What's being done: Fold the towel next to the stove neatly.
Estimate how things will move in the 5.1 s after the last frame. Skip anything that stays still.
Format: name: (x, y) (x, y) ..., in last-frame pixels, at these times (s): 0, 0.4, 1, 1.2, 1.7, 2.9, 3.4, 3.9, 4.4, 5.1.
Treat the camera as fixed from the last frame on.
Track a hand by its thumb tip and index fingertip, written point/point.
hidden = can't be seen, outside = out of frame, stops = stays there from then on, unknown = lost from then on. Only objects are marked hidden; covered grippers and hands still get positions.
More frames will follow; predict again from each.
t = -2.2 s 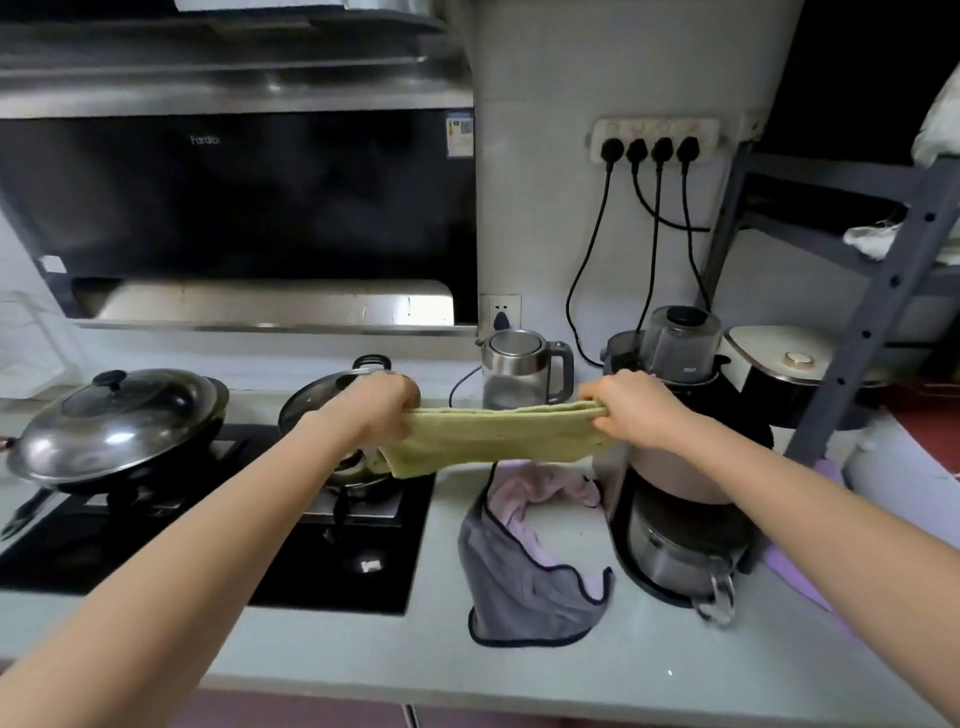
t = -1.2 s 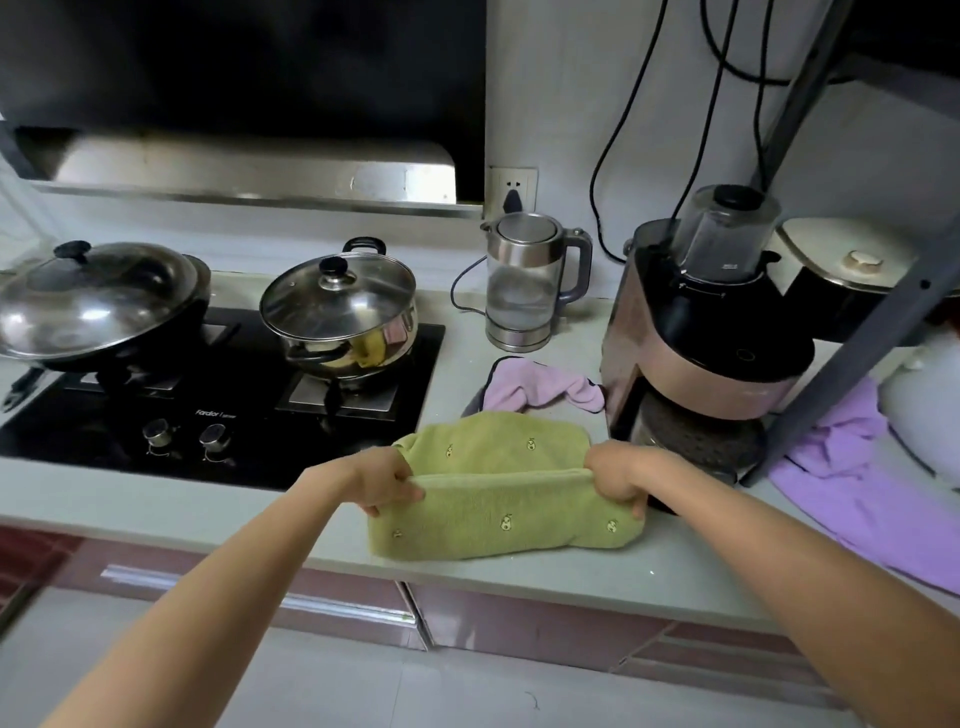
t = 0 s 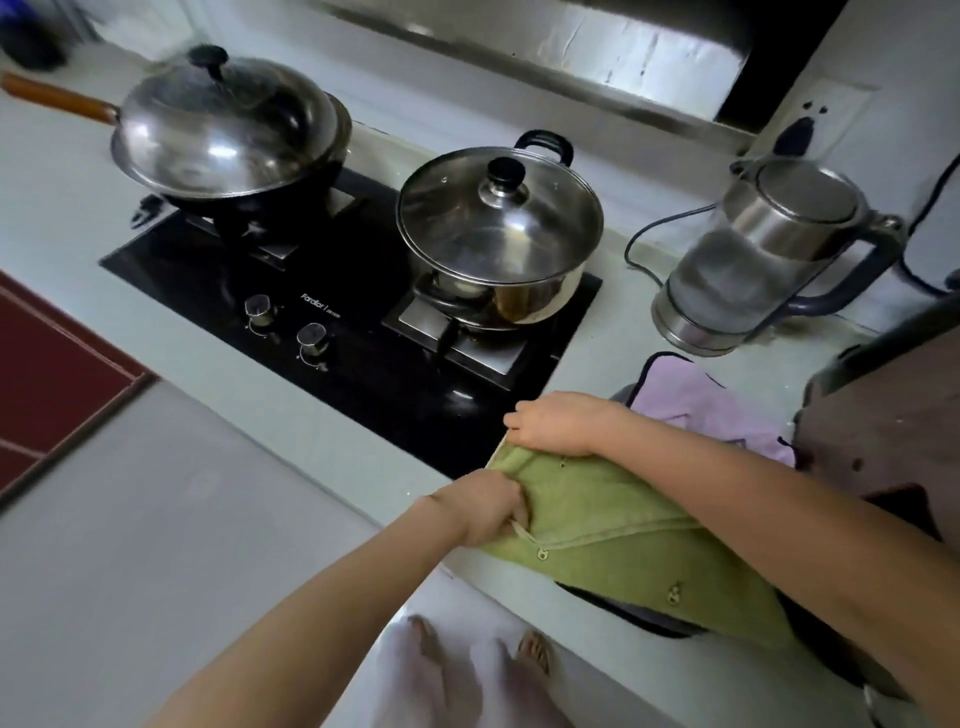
green embroidered towel: (622, 533) (614, 523) (613, 516) (603, 504) (597, 507) (631, 508) (588, 447) (584, 457) (607, 435) (631, 419)
left hand: (505, 519)/(526, 526) (512, 522)/(526, 527) (519, 422)/(530, 425) (511, 401)/(517, 398) (578, 444)/(588, 406) (614, 447)/(574, 472) (529, 430)/(514, 434) (528, 431)/(522, 420) (536, 441)/(506, 434) (579, 471)/(584, 438)
right hand: (524, 432)/(516, 435) (527, 405)/(505, 402) (647, 471)/(646, 465) (649, 440)/(654, 439) (650, 445)/(658, 444) (757, 465)/(770, 454) (649, 353)/(657, 314) (658, 382)/(671, 360) (546, 547)/(570, 474) (679, 487)/(655, 462)

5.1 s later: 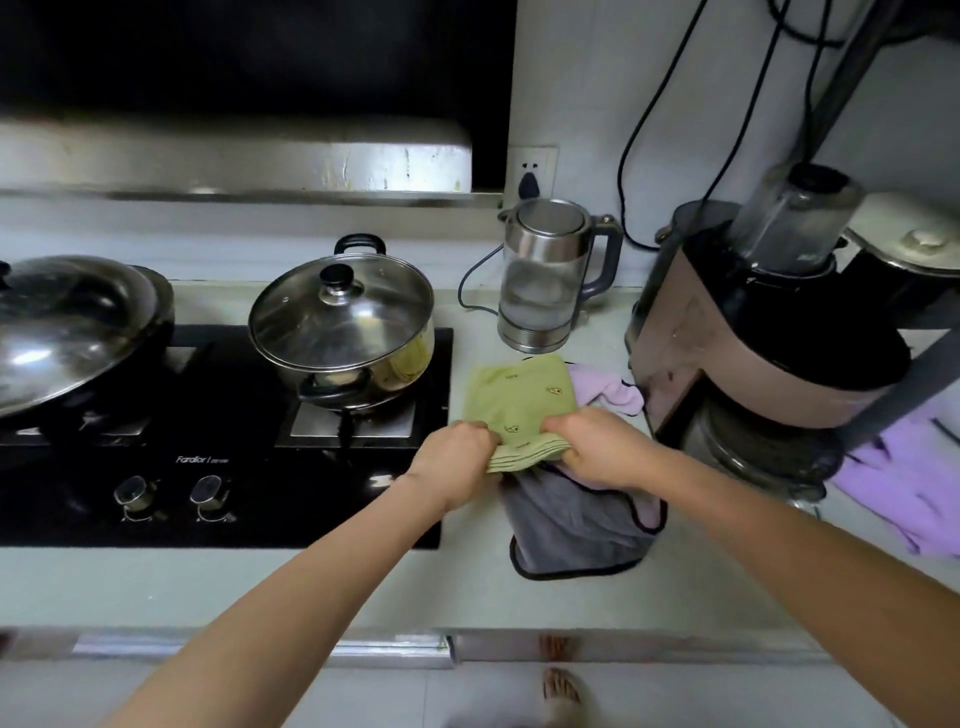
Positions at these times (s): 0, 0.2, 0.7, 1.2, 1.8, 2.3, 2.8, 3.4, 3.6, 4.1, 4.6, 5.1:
green embroidered towel: (519, 414) (538, 426) (546, 467) (537, 463) (549, 451) (556, 450) (556, 456) (580, 388) (571, 358) (558, 348) (548, 366) (539, 382)
left hand: (502, 474)/(494, 447) (535, 491)/(505, 478) (508, 451)/(505, 451) (489, 415)/(476, 424) (559, 422)/(548, 398) (562, 418)/(556, 394) (572, 427)/(570, 406) (561, 346)/(563, 346) (535, 325)/(538, 327) (510, 306)/(514, 306) (491, 364)/(508, 370) (497, 365)/(512, 379)
right hand: (572, 445)/(550, 437) (599, 463)/(601, 466) (582, 432)/(580, 423) (560, 415)/(573, 422) (565, 413)/(582, 383) (591, 413)/(574, 410) (599, 425)/(599, 416) (599, 344)/(598, 304) (611, 363)/(622, 330) (607, 341)/(641, 349) (594, 297)/(583, 303) (593, 350)/(562, 329)

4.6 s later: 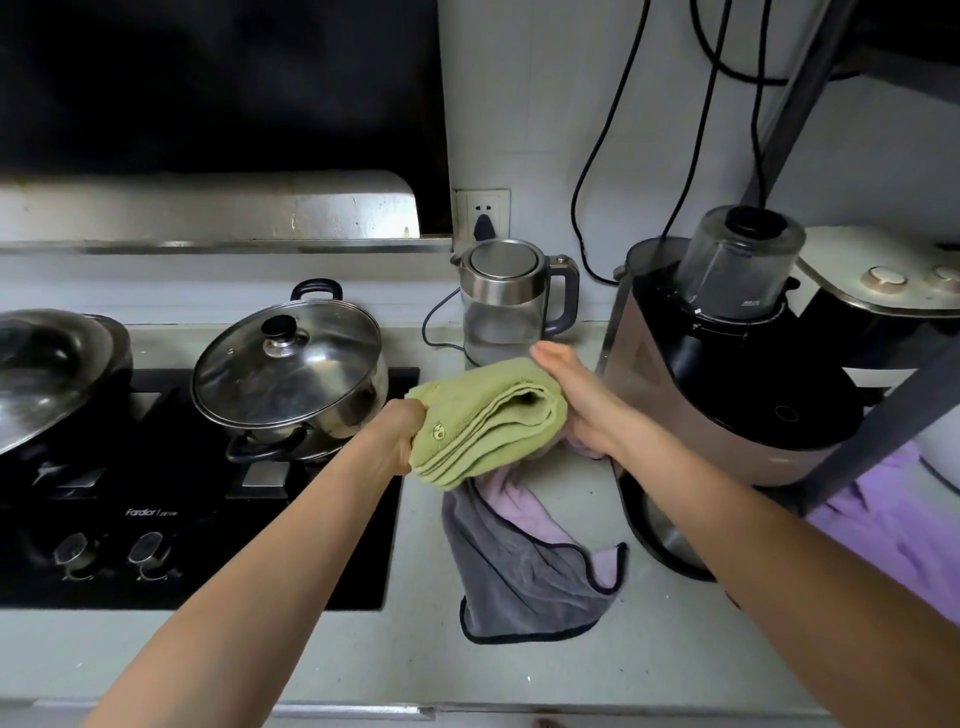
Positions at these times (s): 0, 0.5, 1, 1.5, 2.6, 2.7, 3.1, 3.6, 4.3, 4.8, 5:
green embroidered towel: (485, 420) (474, 438) (488, 488) (478, 525) (309, 581) (293, 585) (320, 597) stops
gray and pink towel with black trim: (528, 552) (528, 552) (528, 552) (528, 552) (528, 552) (528, 552) (528, 552) (489, 535) (576, 555) (555, 465) (537, 422)
left hand: (429, 418)/(448, 422) (437, 418)/(454, 431) (441, 463)/(437, 467) (434, 512)/(427, 524) (247, 558)/(237, 548) (261, 553)/(245, 528) (298, 567)/(281, 528) (480, 628)/(483, 600) (539, 593)/(517, 587) (413, 348)/(418, 341) (374, 242)/(384, 243)
right hand: (528, 349)/(523, 352) (527, 404)/(494, 383) (562, 542)/(526, 530) (484, 499)/(499, 460) (357, 536)/(386, 500) (328, 554)/(349, 499) (320, 581)/(332, 527) (565, 587)/(555, 571) (591, 516)/(565, 518) (615, 353)/(625, 315) (684, 199)/(662, 192)

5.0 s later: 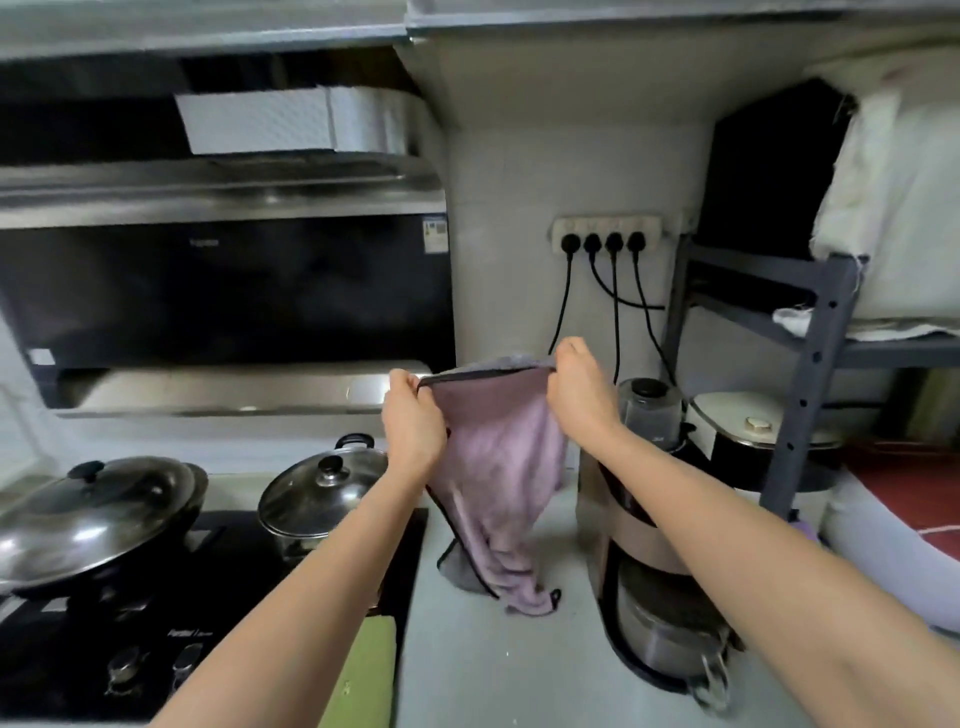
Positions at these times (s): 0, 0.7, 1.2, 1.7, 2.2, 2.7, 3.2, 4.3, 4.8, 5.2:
gray and pink towel with black trim: (495, 473) (501, 467) (467, 414) (487, 395) (510, 536) (506, 567) (520, 637) (503, 600) (495, 544) (474, 550)
left hand: (416, 389)/(421, 389) (379, 286)/(391, 274) (357, 147)/(369, 136) (331, 144)/(350, 132) (422, 382)/(439, 369) (445, 452)/(457, 445) (436, 576)/(453, 584) (421, 579)/(435, 568) (391, 500)/(389, 507) (365, 485)/(385, 488)
right hand: (568, 368)/(559, 365) (554, 289)/(551, 267) (566, 197)/(552, 152) (560, 116)/(545, 75) (569, 381)/(567, 381) (562, 431)/(549, 433) (558, 551)/(548, 553) (586, 586)/(571, 583) (535, 451)/(566, 468) (565, 466)/(557, 477)

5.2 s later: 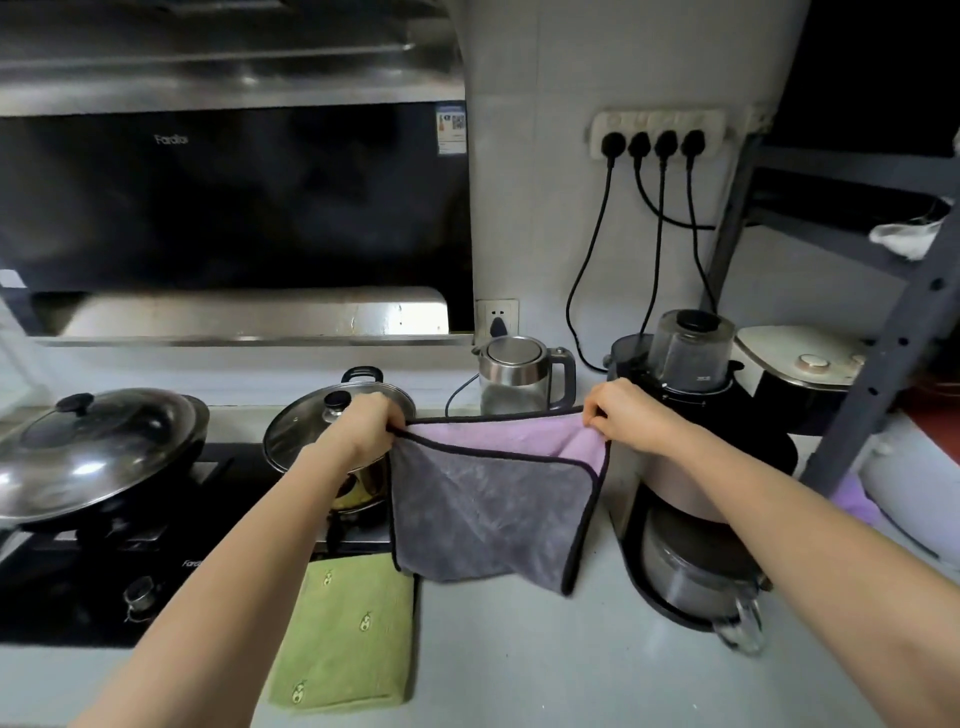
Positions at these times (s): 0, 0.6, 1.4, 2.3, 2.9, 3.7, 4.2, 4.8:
gray and pink towel with black trim: (495, 498) (452, 488) (446, 486) (523, 488) (518, 506) (513, 505) (521, 615) (526, 623)
left hand: (379, 433)/(401, 436) (450, 390)/(449, 386) (397, 376)/(390, 380) (405, 417)/(419, 409) (430, 466)/(421, 456) (424, 520)/(439, 520) (465, 704)/(441, 698) (494, 556)/(477, 529)
right hand: (602, 415)/(592, 426) (509, 527)/(515, 493) (503, 506)/(507, 495) (602, 429)/(607, 416) (605, 449)/(605, 440) (602, 519)/(590, 515) (626, 669)/(627, 684) (515, 549)/(517, 521)

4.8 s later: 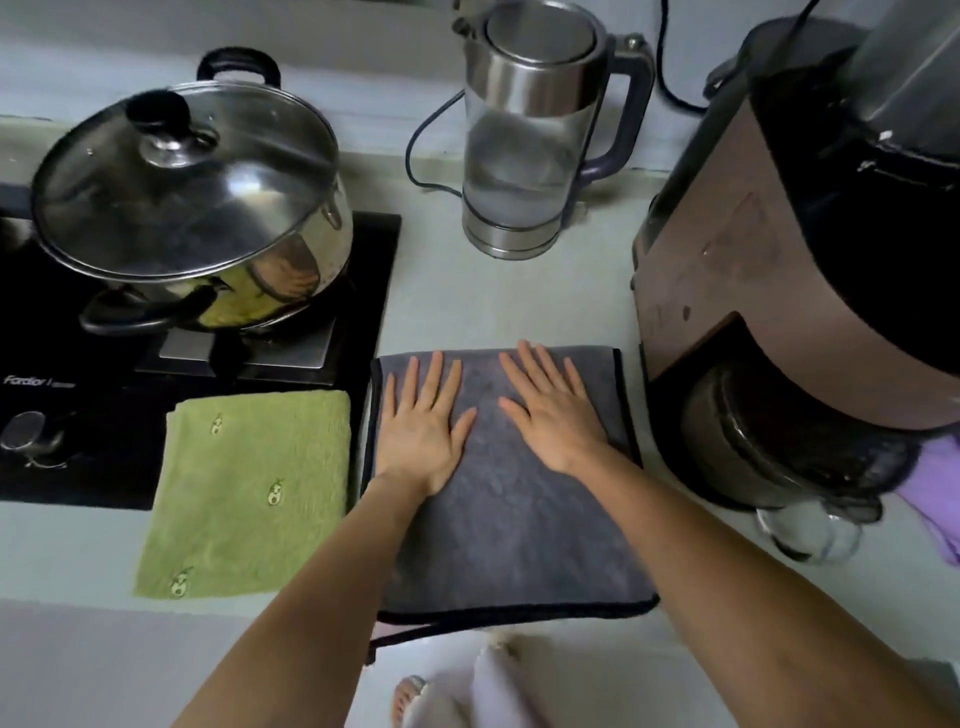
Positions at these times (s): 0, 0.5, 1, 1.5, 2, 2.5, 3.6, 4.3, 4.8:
gray and pink towel with black trim: (507, 488) (505, 486) (510, 463) (504, 523) (504, 523) (526, 525) (503, 516) (509, 512) (553, 519)
left hand: (471, 404)/(449, 359) (412, 357)/(425, 341) (405, 346)/(426, 332) (379, 538)/(412, 497) (370, 578)/(412, 524) (491, 484)/(519, 451) (447, 456)/(412, 451) (409, 432)/(392, 440) (520, 450)/(495, 453)
right hand: (501, 393)/(508, 349) (578, 371)/(569, 347) (613, 354)/(593, 327) (642, 564)/(592, 512) (678, 653)/(640, 611) (665, 509)/(645, 463) (536, 509)/(542, 447) (507, 514)/(509, 447) (601, 503)/(623, 501)

